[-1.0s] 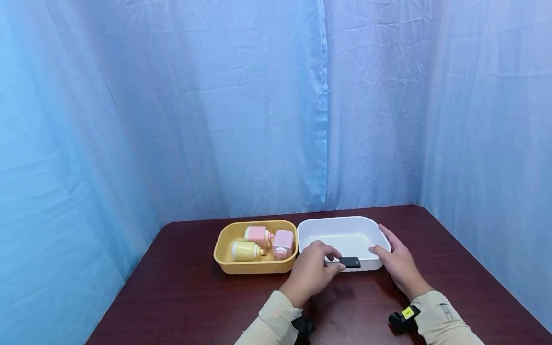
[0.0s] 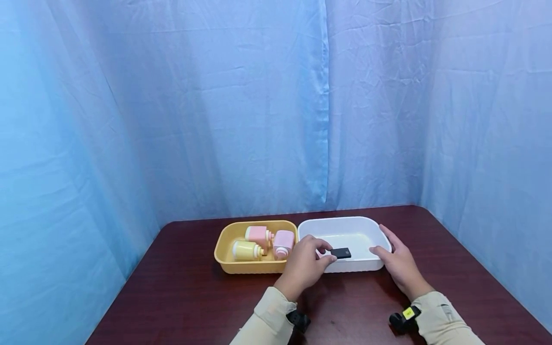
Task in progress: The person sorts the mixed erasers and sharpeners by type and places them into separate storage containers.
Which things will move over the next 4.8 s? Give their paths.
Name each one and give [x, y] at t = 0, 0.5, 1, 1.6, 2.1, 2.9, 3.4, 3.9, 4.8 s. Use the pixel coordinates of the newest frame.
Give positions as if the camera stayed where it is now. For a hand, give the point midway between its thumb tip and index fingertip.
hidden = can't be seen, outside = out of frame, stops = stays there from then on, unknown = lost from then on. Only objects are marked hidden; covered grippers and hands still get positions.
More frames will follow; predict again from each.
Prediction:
black rectangular eraser: [340, 253] [336, 250] [333, 249] [330, 248] [329, 249] [327, 249] [327, 250] [326, 252] [318, 253]
left hand: [338, 254] [333, 252] [330, 250] [328, 250] stops

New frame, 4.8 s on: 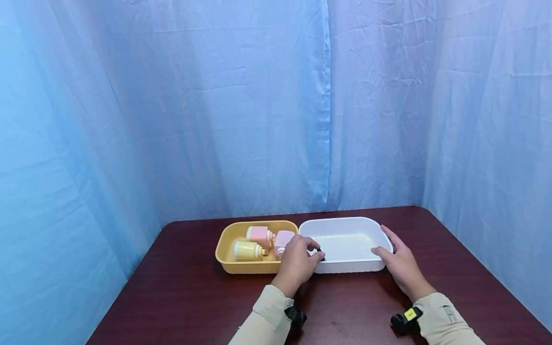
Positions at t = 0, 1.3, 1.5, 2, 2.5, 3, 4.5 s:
left hand: [326, 252] [325, 251] [325, 250] [313, 252] [313, 248] [313, 246] [289, 279]

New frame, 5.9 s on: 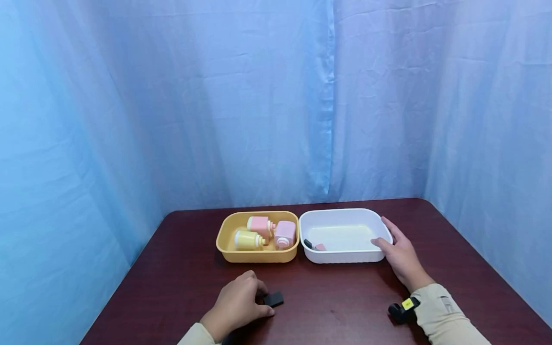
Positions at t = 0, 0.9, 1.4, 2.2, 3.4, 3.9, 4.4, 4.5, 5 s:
black rectangular eraser: [273, 300] [274, 300] [276, 296] [284, 284] [304, 263] [307, 256] [311, 252] stops
left hand: [276, 303] [274, 304] [277, 300] [284, 286] [304, 267] [308, 259] [310, 256] [310, 255] [310, 251]

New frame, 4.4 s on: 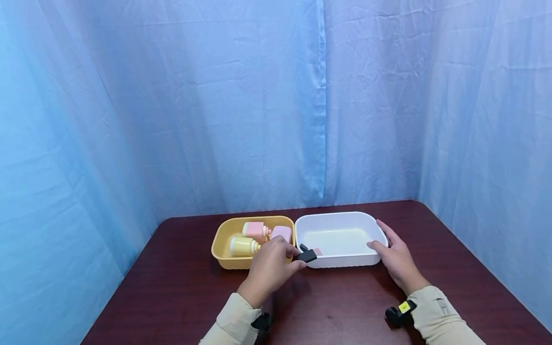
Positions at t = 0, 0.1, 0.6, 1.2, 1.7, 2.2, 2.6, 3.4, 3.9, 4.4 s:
black rectangular eraser: [307, 256] [307, 256] [306, 252] [307, 248] [311, 243] [314, 239] [319, 236] [318, 236] [318, 237] [315, 245]
left hand: [306, 260] [306, 259] [306, 255] [308, 250] [311, 245] [314, 242] [319, 239] stops

